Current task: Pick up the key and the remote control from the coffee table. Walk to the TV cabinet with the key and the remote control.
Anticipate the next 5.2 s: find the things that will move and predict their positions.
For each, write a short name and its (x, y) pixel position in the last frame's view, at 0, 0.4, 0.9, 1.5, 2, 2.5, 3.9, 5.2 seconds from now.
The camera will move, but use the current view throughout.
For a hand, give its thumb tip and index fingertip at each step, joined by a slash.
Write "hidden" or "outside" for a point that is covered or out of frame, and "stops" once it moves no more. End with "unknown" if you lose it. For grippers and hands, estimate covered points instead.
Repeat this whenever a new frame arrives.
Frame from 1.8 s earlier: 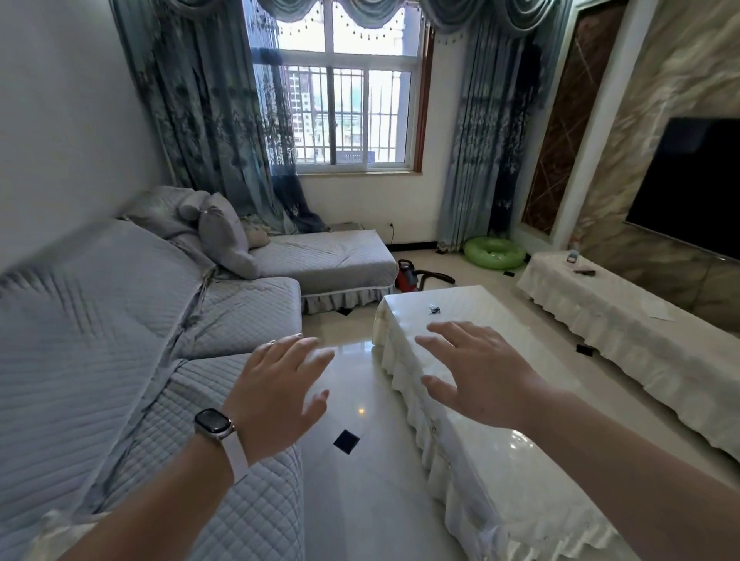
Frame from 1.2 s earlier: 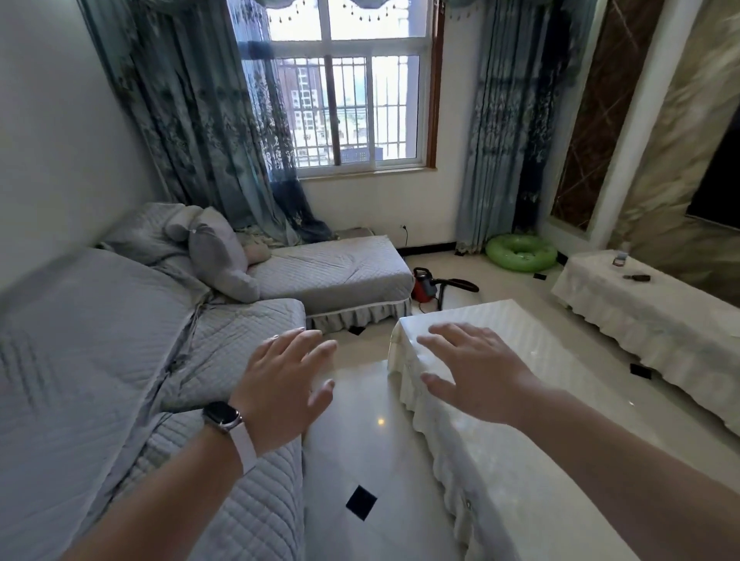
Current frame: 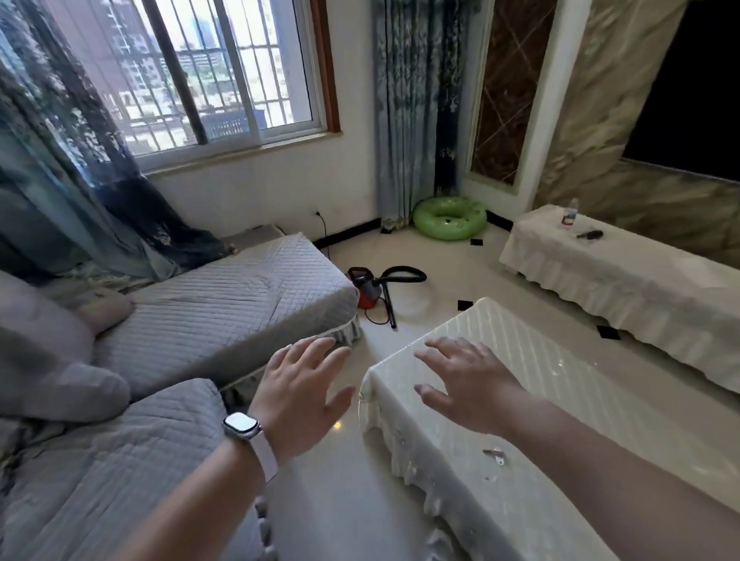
black keys with white remote fob: (456, 377) (456, 377) (456, 377) (456, 377) (456, 377) (457, 375) (512, 296) outside
silver key with small white tag: (496, 456) (496, 456) (496, 456) (496, 456) (496, 456) (495, 452) (531, 348) outside
left hand: (350, 390)/(344, 354) (392, 289)/(389, 271) (449, 267)/(455, 256) (470, 301)/(480, 300) (463, 358)/(467, 359) (455, 376)/(457, 368) (512, 294)/(514, 298) outside
right hand: (416, 383)/(415, 347) (431, 294)/(430, 278) (476, 283)/(483, 284) (498, 332)/(510, 340) (495, 418)/(501, 424) (494, 445)/(503, 459) (526, 343)/(524, 347) outside

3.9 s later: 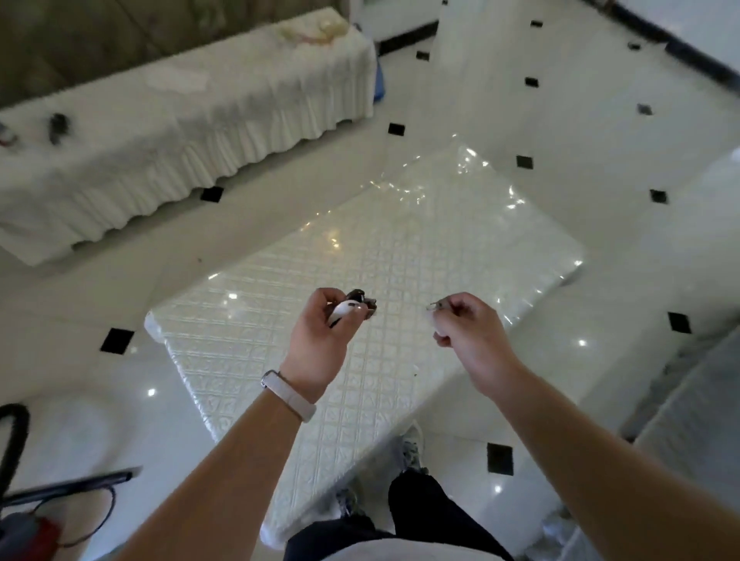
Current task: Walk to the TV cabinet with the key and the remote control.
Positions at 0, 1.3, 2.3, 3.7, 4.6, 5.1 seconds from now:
black keys with white remote fob: (351, 307) outside outside outside outside outside
silver key with small white tag: (437, 308) outside outside outside outside outside
left hand: (361, 306)/(349, 304) outside outside outside outside outside
right hand: (432, 312)/(436, 317) outside outside outside outside outside

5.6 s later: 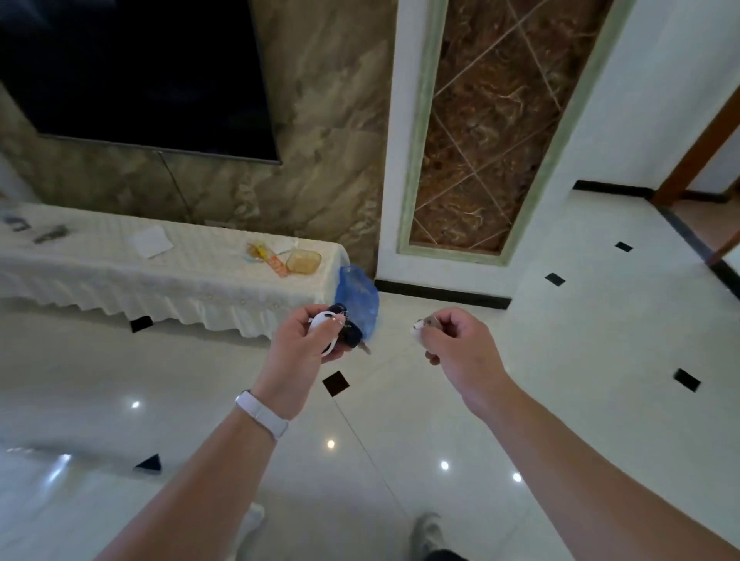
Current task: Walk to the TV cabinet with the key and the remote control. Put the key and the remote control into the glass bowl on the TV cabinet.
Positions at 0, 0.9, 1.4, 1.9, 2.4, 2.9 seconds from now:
black keys with white remote fob: (336, 329) (305, 195) (269, 185) (269, 203) (291, 253) (297, 245)
silver key with small white tag: (423, 327) (356, 187) (310, 175) (301, 195) (309, 248) (305, 245)
left hand: (339, 320)/(338, 316) (304, 188)/(303, 191) (269, 179)/(268, 182) (269, 200)/(268, 201) (293, 253)/(290, 254) (294, 247)/(290, 247)
right hand: (413, 329)/(425, 335) (352, 186)/(355, 186) (312, 176)/(314, 175) (303, 196)/(303, 196) (307, 249)/(310, 248) (308, 243)/(308, 244)

